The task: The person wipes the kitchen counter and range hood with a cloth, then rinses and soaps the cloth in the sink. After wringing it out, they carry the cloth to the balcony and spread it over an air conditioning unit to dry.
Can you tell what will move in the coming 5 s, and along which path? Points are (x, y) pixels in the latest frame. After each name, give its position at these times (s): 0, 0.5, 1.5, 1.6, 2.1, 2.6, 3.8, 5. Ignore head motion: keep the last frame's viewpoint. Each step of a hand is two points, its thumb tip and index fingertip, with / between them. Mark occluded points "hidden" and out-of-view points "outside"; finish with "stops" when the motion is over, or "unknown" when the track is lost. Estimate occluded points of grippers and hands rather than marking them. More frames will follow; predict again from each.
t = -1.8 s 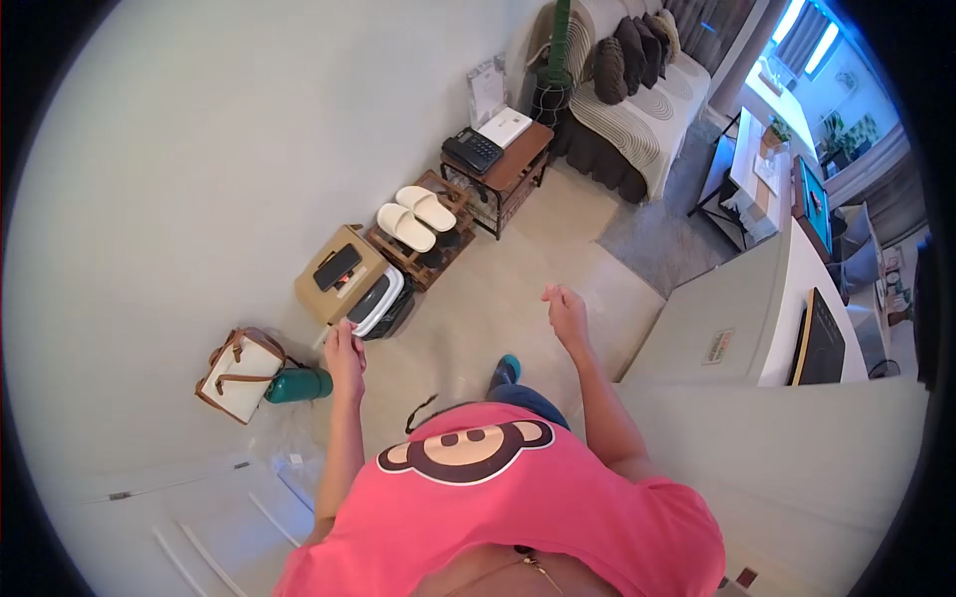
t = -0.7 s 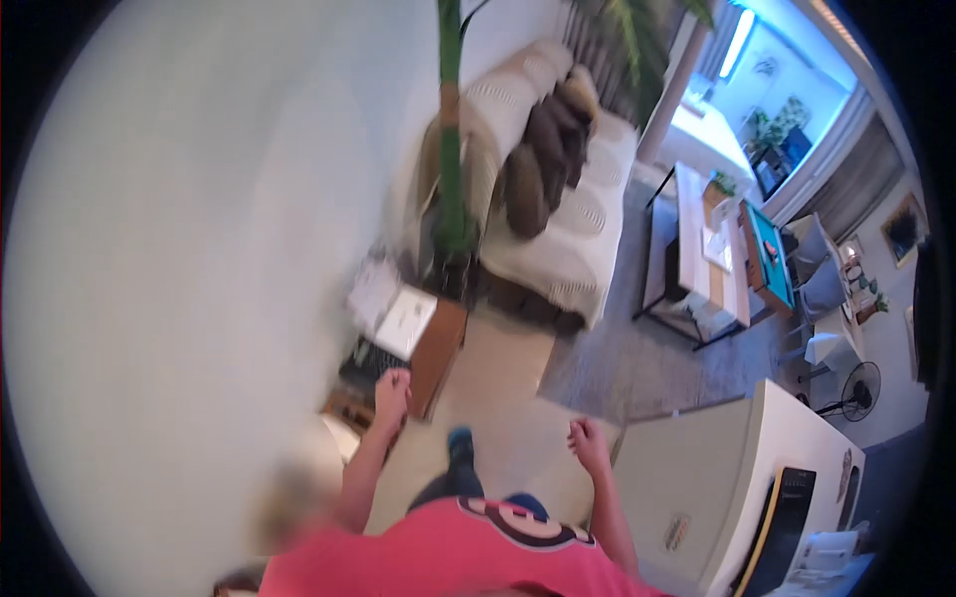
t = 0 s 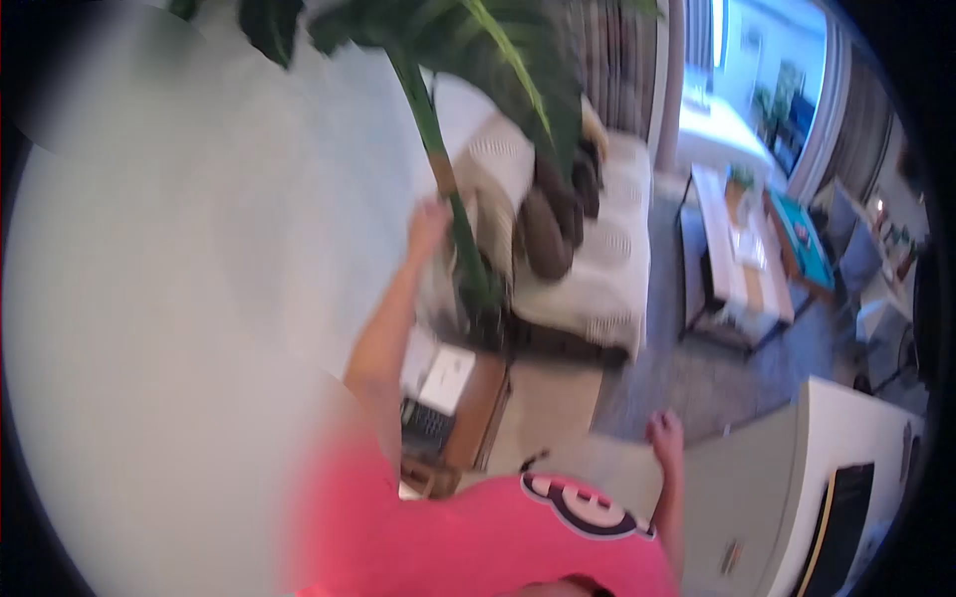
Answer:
tall artificial plant in black pot: (442, 172) (428, 166) (376, 190) (376, 193) (401, 188) (416, 182) (443, 165) (443, 165)
left hand: (450, 207)/(436, 206) (451, 128)/(423, 119) (423, 133)/(401, 122) (426, 134)/(404, 124) (436, 129)/(422, 122) (441, 129)/(428, 127) (593, 288)/(589, 292) (753, 280)/(748, 283)
right hand: (654, 415)/(652, 426) (678, 472)/(673, 473) (693, 359)/(689, 363) (697, 344)/(693, 348) (681, 332)/(679, 336) (681, 344)/(679, 349) (770, 351)/(760, 366) (823, 350)/(821, 356)

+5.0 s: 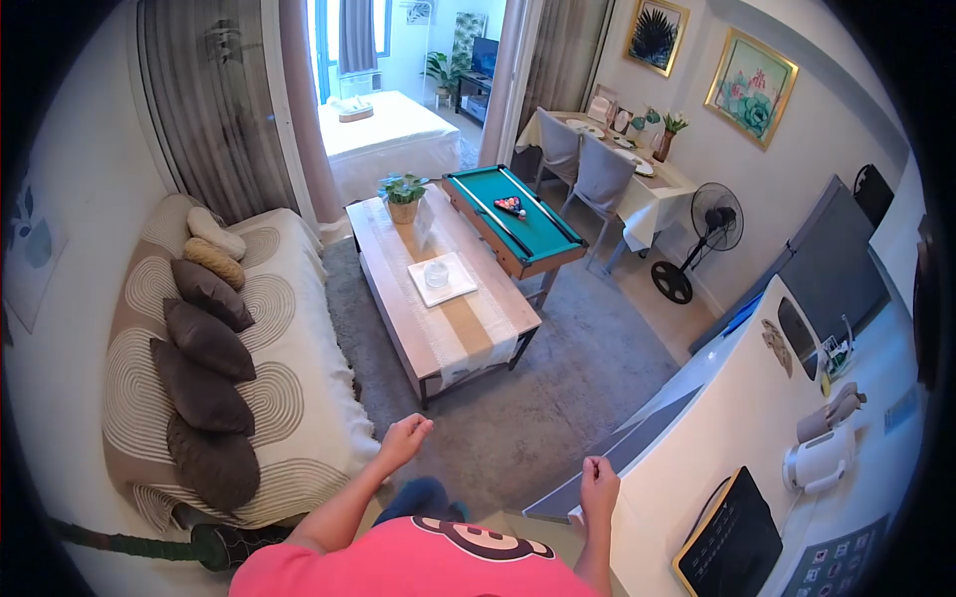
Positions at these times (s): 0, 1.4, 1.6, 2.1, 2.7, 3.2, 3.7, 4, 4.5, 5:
left hand: (430, 425)/(426, 427) (478, 311)/(475, 317) (483, 306)/(481, 311) (504, 310)/(497, 318) (536, 304)/(530, 309) (524, 342)/(527, 342) (509, 376)/(506, 382) (507, 374)/(506, 378) (504, 377)/(502, 379) (459, 348)/(451, 357)
right hand: (589, 462)/(589, 465) (555, 319)/(558, 321) (566, 325)/(568, 327) (596, 337)/(620, 322) (618, 369)/(641, 365) (570, 366)/(574, 367) (530, 392)/(523, 397) (548, 419)/(543, 425) (550, 469)/(546, 481) (540, 410)/(543, 423)

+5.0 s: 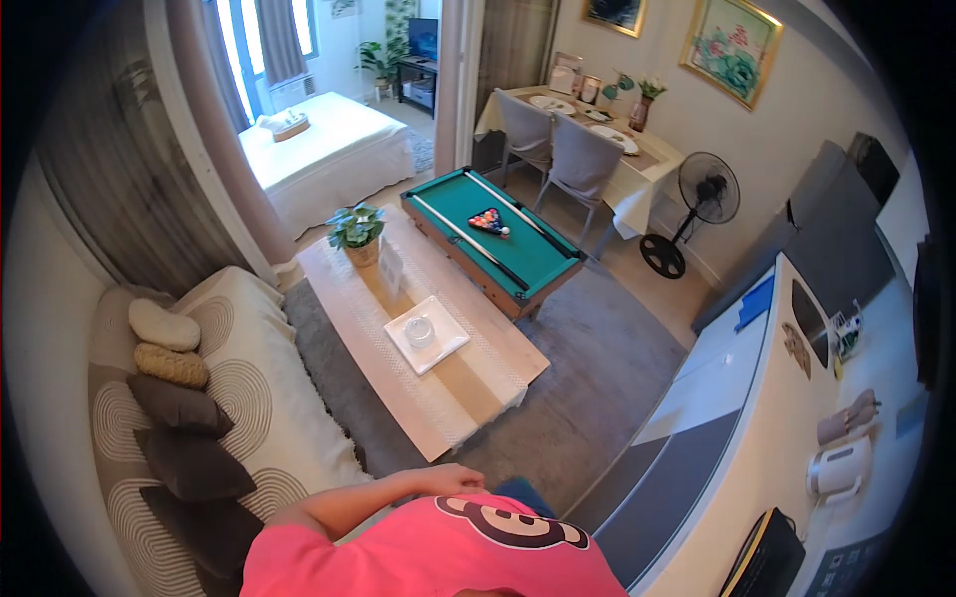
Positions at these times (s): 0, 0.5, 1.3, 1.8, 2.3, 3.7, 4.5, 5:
left hand: (487, 495)/(477, 494) (419, 492)/(416, 493) (383, 527)/(383, 533) (425, 432)/(430, 439) (430, 428)/(433, 431) (442, 466)/(437, 475) (432, 464)/(425, 466) (477, 450)/(477, 445)
right hand: (584, 527)/(587, 532) (585, 499)/(592, 505) (516, 432)/(526, 428) (439, 464)/(445, 455) (446, 462)/(450, 456) (520, 461)/(527, 458) (507, 459)/(509, 454) (530, 463)/(521, 460)

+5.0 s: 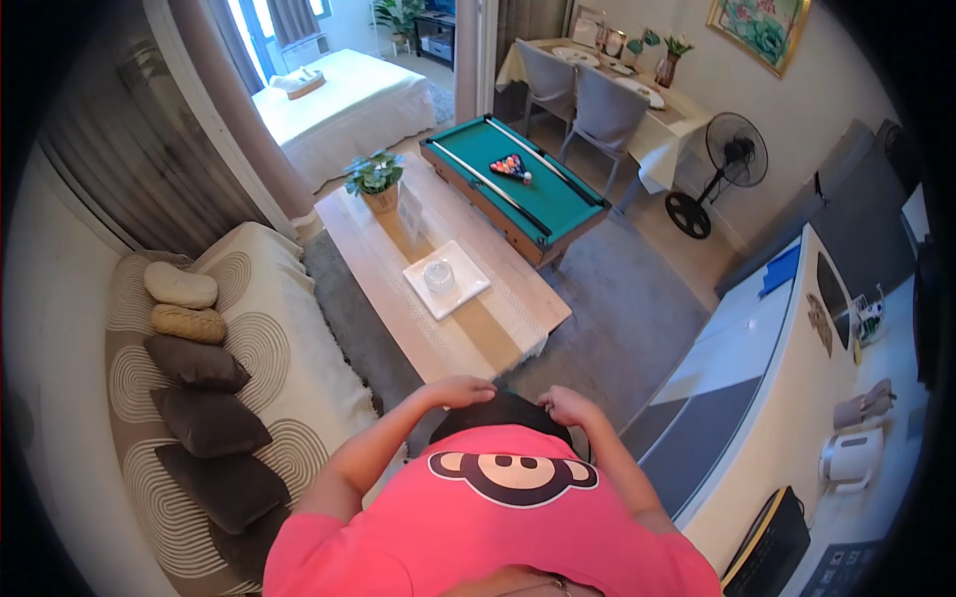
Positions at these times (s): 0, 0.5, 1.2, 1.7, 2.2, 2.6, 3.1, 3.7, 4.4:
left hand: (493, 396)/(494, 391) (527, 398)/(523, 395) (467, 396)/(458, 401) (450, 395)/(446, 392) (475, 410)/(472, 402) (476, 420)/(471, 414) (481, 424)/(472, 427) (488, 414)/(478, 415) (488, 425)/(499, 395)
right hand: (548, 412)/(538, 409) (540, 404)/(537, 399) (550, 423)/(545, 419) (533, 423)/(531, 414) (531, 422)/(531, 411) (540, 424)/(540, 418) (538, 423)/(535, 424) (529, 425)/(532, 422) (511, 413)/(517, 407)

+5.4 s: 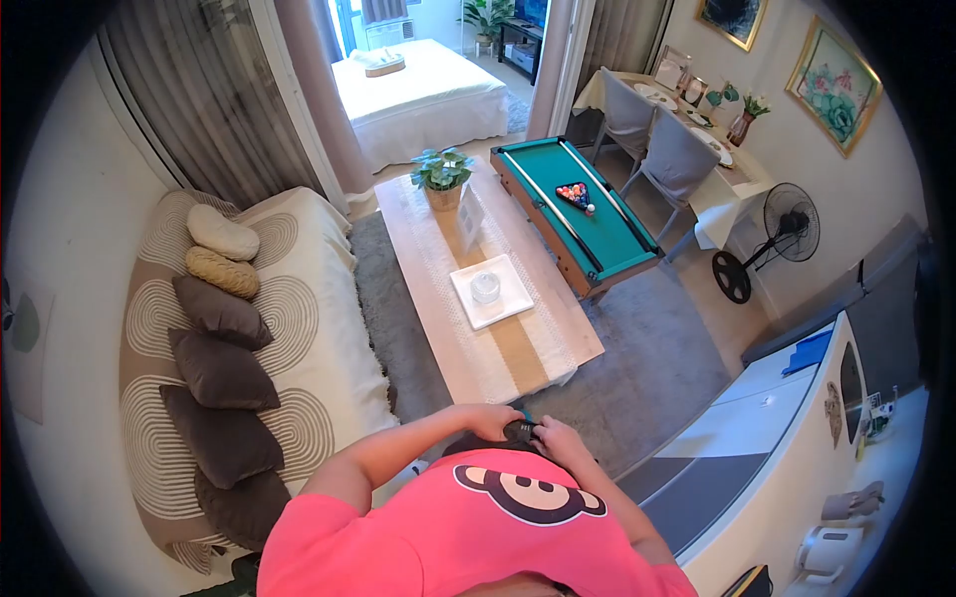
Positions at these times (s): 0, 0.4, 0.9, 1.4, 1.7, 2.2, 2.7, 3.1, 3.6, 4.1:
left hand: (510, 448)/(525, 424) (517, 449)/(530, 422) (519, 452)/(532, 426) (516, 453)/(529, 423) (514, 451)/(529, 422) (515, 450)/(529, 423) (513, 437)/(525, 420) (505, 423)/(502, 421) (487, 417)/(484, 423) (561, 383)/(559, 385)
right hand: (534, 442)/(538, 438) (534, 442)/(538, 436) (536, 444)/(541, 441) (534, 443)/(540, 442) (535, 443)/(540, 441) (533, 445)/(538, 439) (537, 439)/(541, 437) (548, 428)/(555, 434) (552, 441)/(552, 438) (662, 422)/(659, 422)

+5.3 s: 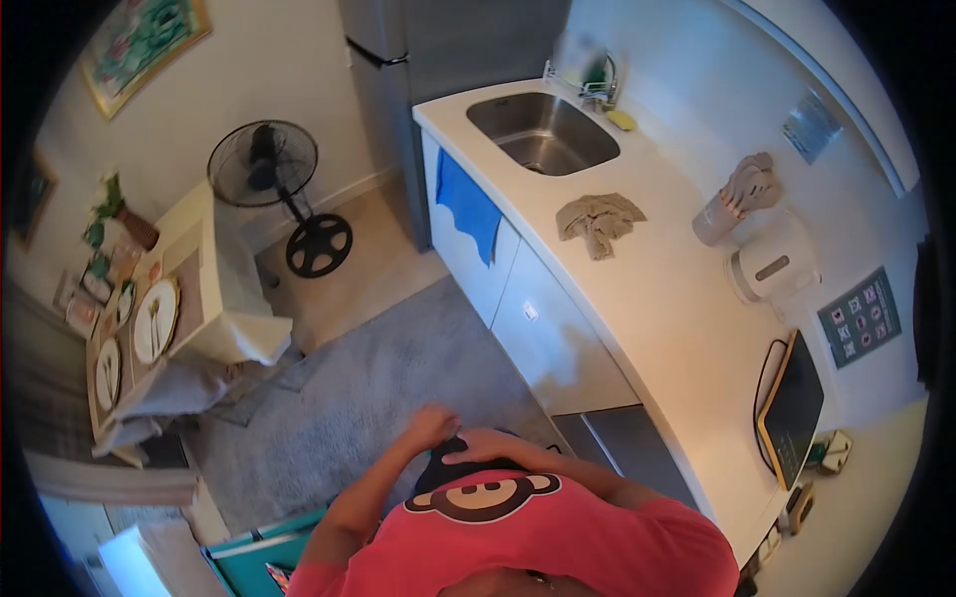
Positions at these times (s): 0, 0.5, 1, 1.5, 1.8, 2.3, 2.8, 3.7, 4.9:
beige cleaning cloth: (599, 221) (599, 221) (599, 221) (599, 221) (599, 221) (599, 221) (693, 304) (735, 327) (595, 216)
left hand: (455, 422)/(453, 420) (404, 381)/(403, 386) (444, 349)/(443, 348) (430, 430)/(437, 433) (418, 461)/(426, 458) (544, 208)/(553, 211) (550, 187)/(554, 180) stops
right hand: (448, 463)/(457, 442) (469, 371)/(472, 366) (495, 414)/(498, 421) (447, 470)/(442, 476) (440, 471)/(439, 478) (603, 244)/(615, 243) (685, 296)/(701, 287) (724, 312)/(731, 312) (594, 193)/(598, 185)

